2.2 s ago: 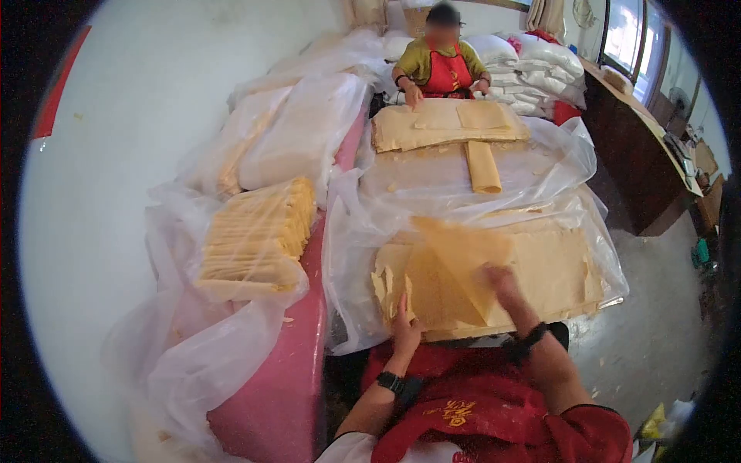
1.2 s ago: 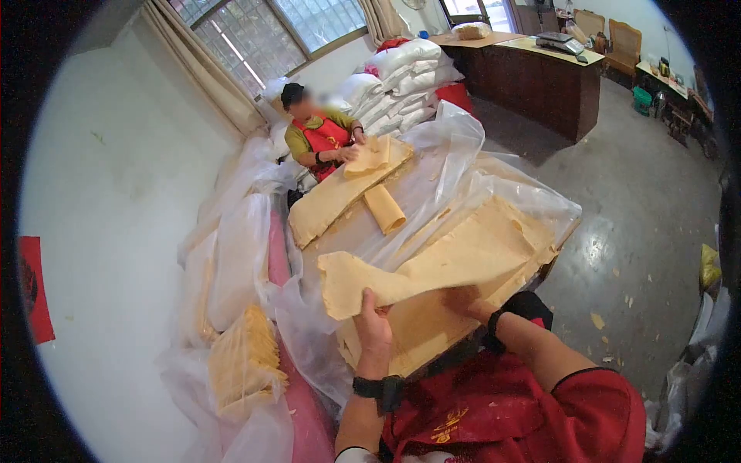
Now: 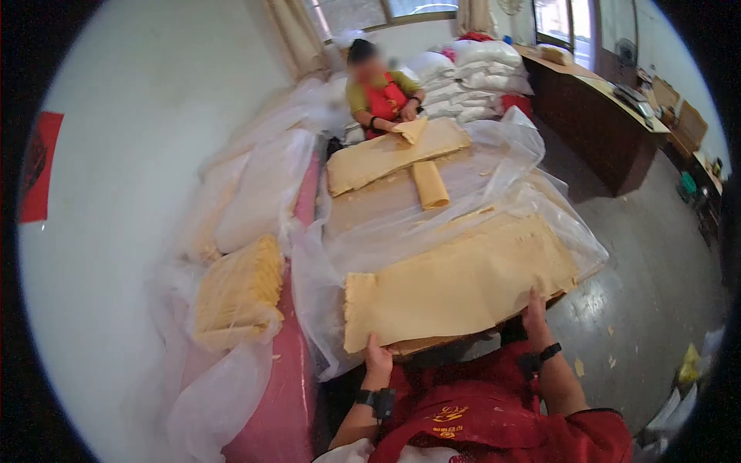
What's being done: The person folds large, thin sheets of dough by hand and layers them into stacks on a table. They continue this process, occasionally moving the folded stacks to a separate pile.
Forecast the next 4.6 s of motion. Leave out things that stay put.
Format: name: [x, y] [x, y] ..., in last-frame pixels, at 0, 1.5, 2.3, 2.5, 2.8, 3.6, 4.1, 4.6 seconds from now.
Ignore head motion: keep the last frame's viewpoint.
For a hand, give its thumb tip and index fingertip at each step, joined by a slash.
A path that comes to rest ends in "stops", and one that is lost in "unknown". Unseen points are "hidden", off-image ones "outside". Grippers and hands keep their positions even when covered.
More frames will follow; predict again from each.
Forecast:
thin yellow dough sheet: [457, 285] [429, 296] [421, 302] [424, 299] [441, 292] [448, 292] [436, 299] [437, 301]
left hand: [370, 333]/[375, 327] [383, 330]/[387, 323] [380, 333]/[387, 328] [387, 333]/[388, 326] [431, 328]/[419, 306] [456, 335]/[457, 307] [440, 336]/[436, 320] [420, 327]/[414, 322]
right hand: [532, 285]/[526, 281] [418, 339]/[415, 315] [403, 337]/[404, 319] [405, 345]/[398, 326] [422, 341]/[417, 325] [484, 299]/[488, 287] [445, 332]/[446, 322] [419, 311]/[417, 289]

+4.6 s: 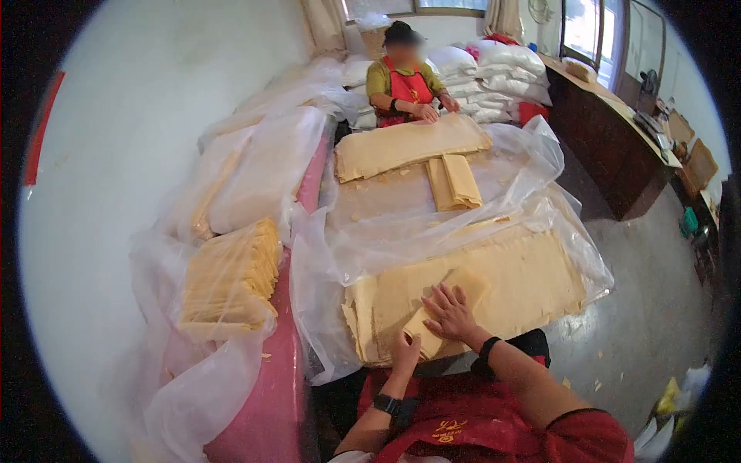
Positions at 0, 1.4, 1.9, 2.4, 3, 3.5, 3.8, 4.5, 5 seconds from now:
thin yellow dough sheet: [445, 310] [426, 211] stops
thin yellow dough sheet: [521, 278] [467, 294] [489, 292] [511, 245] [488, 271] [497, 243] [475, 292] [458, 291] [458, 293]
left hand: [425, 338]/[418, 331] [385, 313]/[374, 307] [408, 305]/[417, 303] [442, 320]/[429, 300] [425, 288]/[432, 276] [399, 281]/[403, 267] [376, 333]/[384, 321] [468, 332]/[465, 314] [425, 291]/[416, 288]
right hand: [427, 321]/[427, 297] [427, 312]/[432, 290] [425, 339]/[433, 320] [499, 260]/[500, 263] [558, 282]/[536, 273] [595, 263]/[589, 255] [550, 312]/[546, 304] [458, 329]/[452, 307] [450, 334]/[441, 315]

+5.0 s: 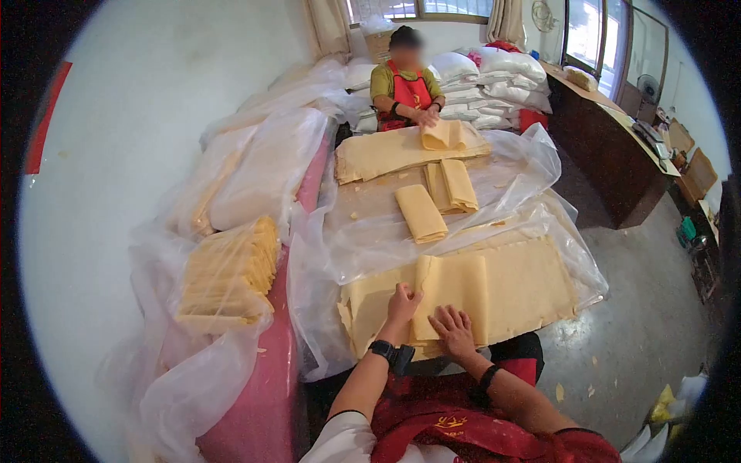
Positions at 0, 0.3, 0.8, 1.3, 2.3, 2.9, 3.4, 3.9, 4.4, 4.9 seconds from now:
thin yellow dough sheet: [452, 295] [431, 303] [426, 306] [429, 310] [435, 206] stops
thin yellow dough sheet: hidden hidden [509, 278] [509, 278] [479, 285] [505, 263] [486, 282] [481, 238] [488, 254] [450, 245]
left hand: [419, 291]/[410, 289] [412, 322]/[407, 319] [441, 318]/[444, 297] [416, 298]/[405, 277] [432, 318]/[434, 323] [443, 304]/[436, 293] [437, 308]/[446, 312] [501, 233]/[503, 230] [454, 233]/[458, 230] [389, 281]/[390, 274]
right hand: [443, 334]/[434, 316] [434, 363]/[435, 336] [461, 309]/[463, 309] [458, 303]/[460, 301] [450, 348]/[455, 328] [543, 266]/[530, 261] [454, 350]/[456, 333] [569, 267]/[553, 264] [558, 269]/[548, 270] [542, 273]/[536, 276]

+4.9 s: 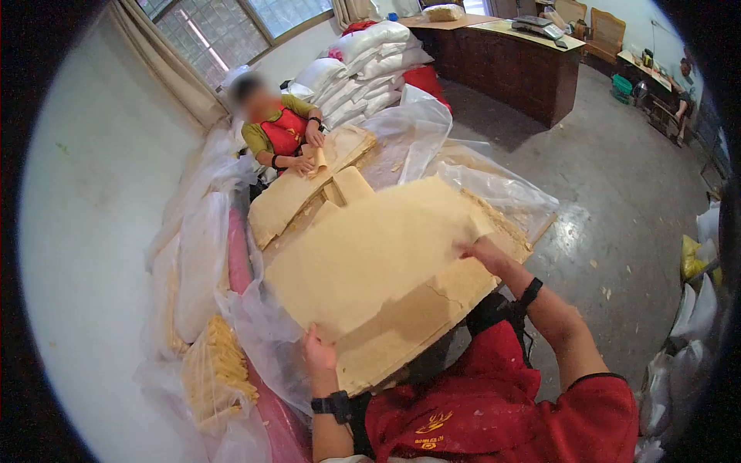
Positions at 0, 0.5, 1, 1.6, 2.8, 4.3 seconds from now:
thin yellow dough sheet: [370, 255] [388, 295] [386, 297] [386, 298] [403, 297] [375, 308]
left hand: [316, 327]/[316, 319] [339, 366]/[338, 361] [334, 364]/[338, 360] [334, 364]/[337, 361] [335, 375]/[332, 370] [401, 353]/[391, 336]
right hand: [455, 244]/[455, 247] [472, 253]/[475, 250] [478, 255]/[480, 254] [466, 301]/[466, 303] [503, 269]/[505, 268] [400, 351]/[385, 333]

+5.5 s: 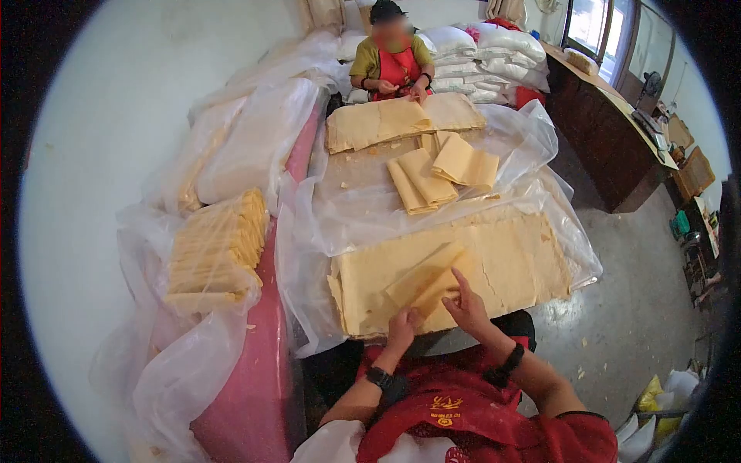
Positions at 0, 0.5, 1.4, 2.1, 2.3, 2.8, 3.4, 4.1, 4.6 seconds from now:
thin yellow dough sheet: [428, 281] [431, 275] [521, 249] [466, 168] [458, 174] stops
thin yellow dough sheet with a tear: [492, 264] [492, 264] [492, 264] [492, 264] [492, 264] [452, 271] [450, 280] [443, 278] [442, 277]
left hand: [415, 314]/[412, 307] [403, 282]/[400, 279] [483, 180]/[486, 161] [468, 196]/[467, 193] [459, 214]/[460, 209] [358, 294]/[352, 283] [362, 331]/[356, 322] [356, 339]/[356, 334] [352, 330]/[352, 325]
right hand: [447, 299]/[451, 281] [427, 281]/[429, 257] [533, 256]/[537, 260] [475, 175]/[485, 158] [462, 191]/[467, 174] [451, 268]/[452, 246] [394, 334]/[402, 311] [371, 337]/[374, 324] [368, 331]/[373, 316]

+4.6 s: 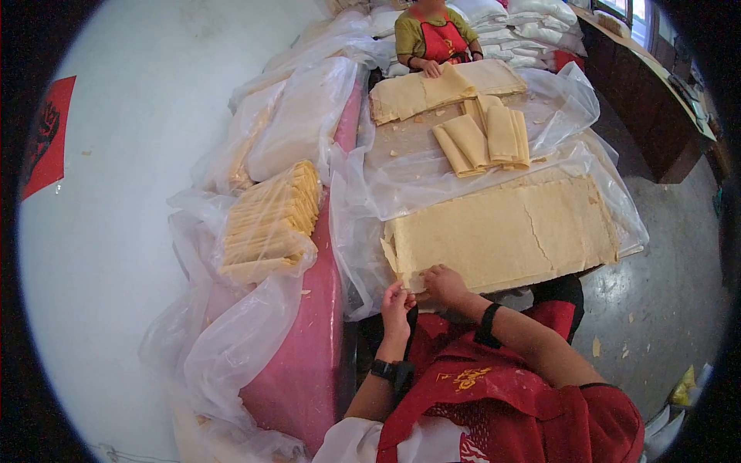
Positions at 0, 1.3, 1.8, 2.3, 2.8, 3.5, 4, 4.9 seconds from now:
thin yellow dough sheet with a tear: [492, 235] [510, 226] [502, 229] [502, 227] [490, 236] [547, 225] [552, 217] [582, 200]
left hand: [405, 290]/[405, 285] [454, 256]/[438, 243] [420, 267]/[417, 264] [414, 266]/[411, 264] [408, 283]/[399, 273] [498, 255]/[498, 229] [507, 228]/[498, 209] [498, 211]/[495, 205]
right hand: [421, 292]/[426, 278] [456, 260]/[456, 259] [478, 239]/[477, 241] [424, 269]/[421, 257] [493, 241]/[486, 244] [570, 255]/[567, 252] [528, 265]/[535, 241] [597, 225]/[588, 222]

